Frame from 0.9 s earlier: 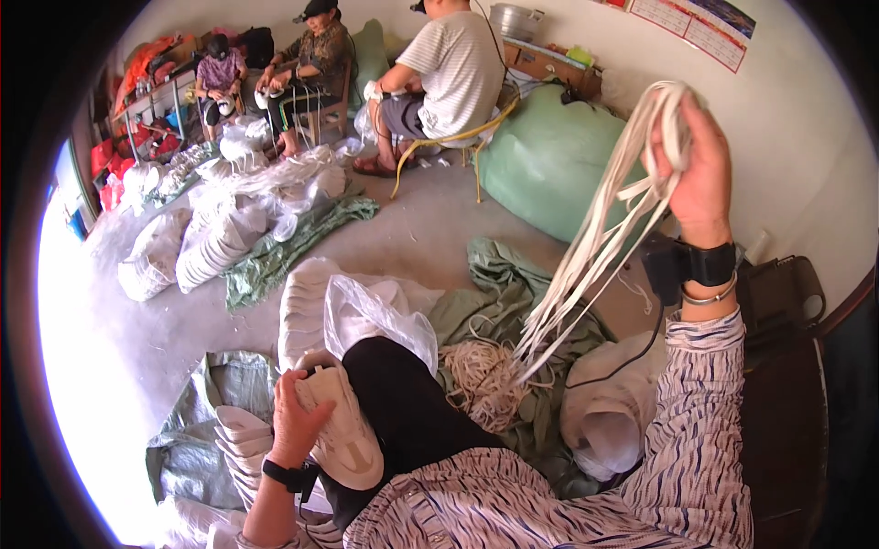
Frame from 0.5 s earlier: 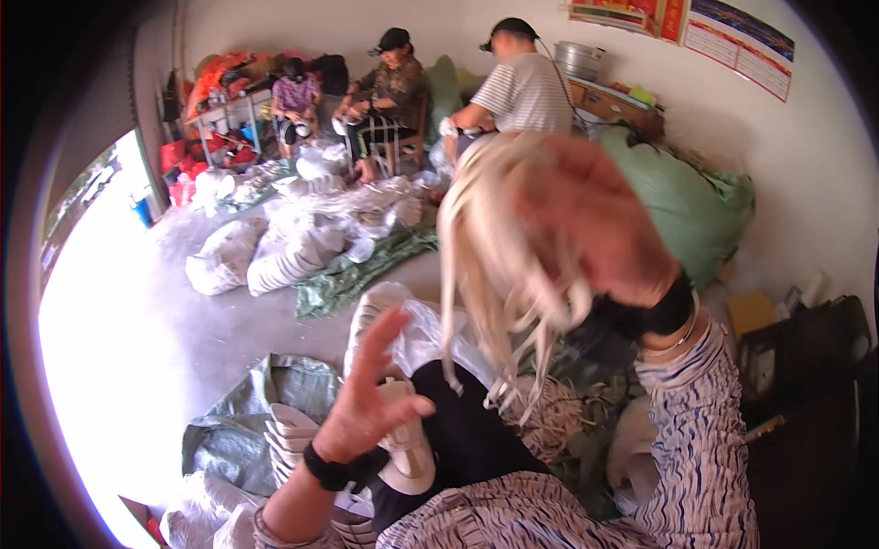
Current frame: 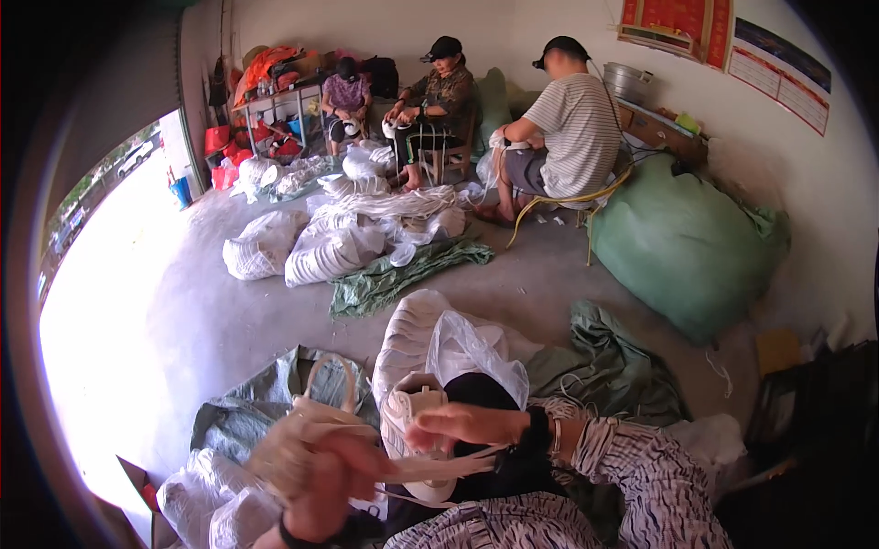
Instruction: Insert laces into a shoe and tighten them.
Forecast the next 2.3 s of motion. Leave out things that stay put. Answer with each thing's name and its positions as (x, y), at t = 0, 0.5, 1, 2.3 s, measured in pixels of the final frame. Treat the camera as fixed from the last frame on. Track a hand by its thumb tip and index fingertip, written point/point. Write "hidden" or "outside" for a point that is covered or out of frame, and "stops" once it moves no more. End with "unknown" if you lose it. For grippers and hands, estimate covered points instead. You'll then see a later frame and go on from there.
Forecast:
bunch of white shoelaces: (350, 442) (420, 402) (515, 434) (443, 503)
left hand: (309, 452)/(352, 434) (263, 473)/(246, 466) (482, 468)/(479, 447) (319, 462)/(327, 461)
right hand: (425, 417)/(414, 443) (530, 376)/(527, 384) (646, 341)/(633, 346) (491, 472)/(481, 466)

